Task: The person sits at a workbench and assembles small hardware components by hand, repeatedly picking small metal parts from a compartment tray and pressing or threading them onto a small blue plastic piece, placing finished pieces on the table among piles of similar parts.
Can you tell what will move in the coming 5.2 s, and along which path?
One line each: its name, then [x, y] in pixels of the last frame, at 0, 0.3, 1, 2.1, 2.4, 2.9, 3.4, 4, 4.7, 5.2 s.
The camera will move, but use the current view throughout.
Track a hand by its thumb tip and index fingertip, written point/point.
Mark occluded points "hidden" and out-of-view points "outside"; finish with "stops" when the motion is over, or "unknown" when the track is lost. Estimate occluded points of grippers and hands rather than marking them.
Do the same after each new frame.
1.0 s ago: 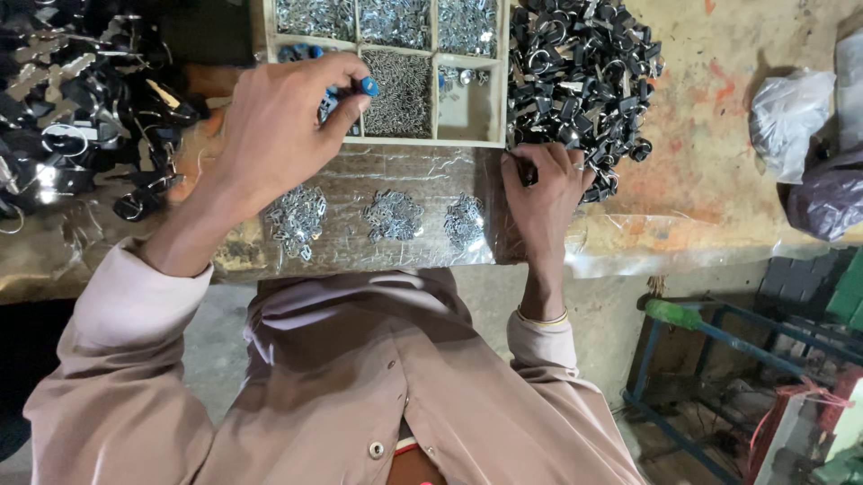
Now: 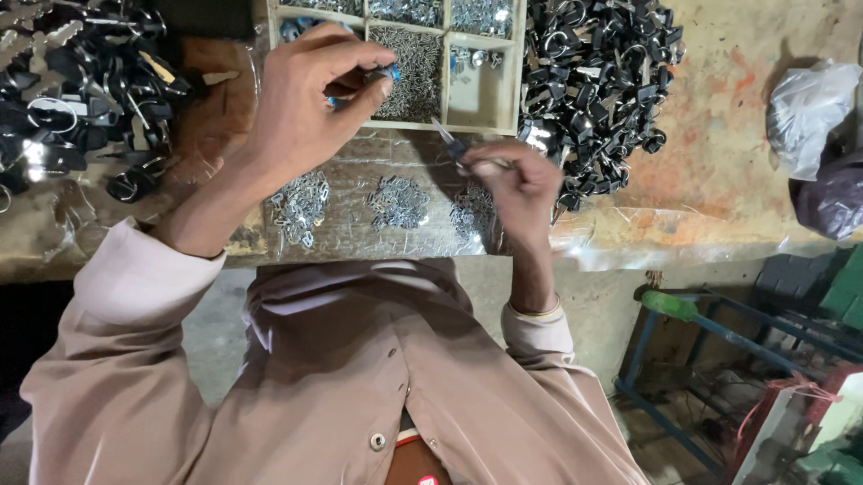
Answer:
left hand: [383, 84]/[389, 58] [387, 84]/[386, 61] [380, 76]/[378, 43] [383, 86]/[377, 60] [385, 86]/[380, 60] stops
right hand: [480, 158]/[480, 148] [455, 171]/[452, 155] [422, 88]/[426, 76] [406, 70]/[397, 57] [423, 56]/[424, 42] [403, 76]/[399, 64] [404, 85]/[394, 78] [418, 80]/[415, 58] [432, 75]/[429, 61] [432, 61]/[437, 51]

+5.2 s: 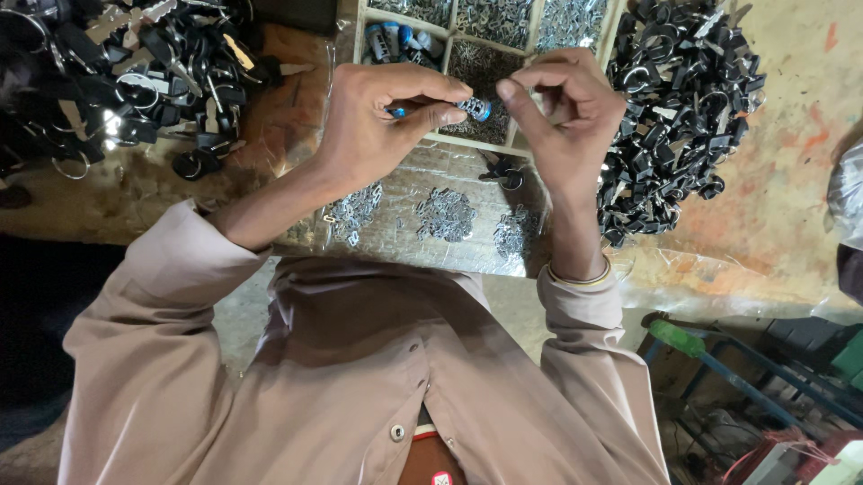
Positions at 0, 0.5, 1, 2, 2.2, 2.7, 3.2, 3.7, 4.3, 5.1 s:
blue-capped metal lock cylinder: [473, 108] [473, 111] [478, 109] [474, 105] [473, 106] [474, 109] [467, 111] [472, 109] [444, 136] [409, 258]
left hand: [458, 113]/[462, 89] [459, 115]/[462, 94] [459, 116]/[461, 95] [455, 111]/[456, 94] [454, 111]/[456, 93] [455, 117]/[455, 99] [453, 116]/[454, 99] [453, 113]/[455, 96] [429, 142]/[420, 127] [398, 272]/[397, 253]
right hand: [506, 89]/[514, 80] [486, 107]/[479, 94] [497, 96]/[502, 87] [491, 102]/[497, 91] [501, 95]/[511, 90] [494, 101]/[501, 89] [481, 111]/[482, 99] [516, 103]/[517, 78] [428, 246]/[444, 226] [435, 270]/[435, 261]

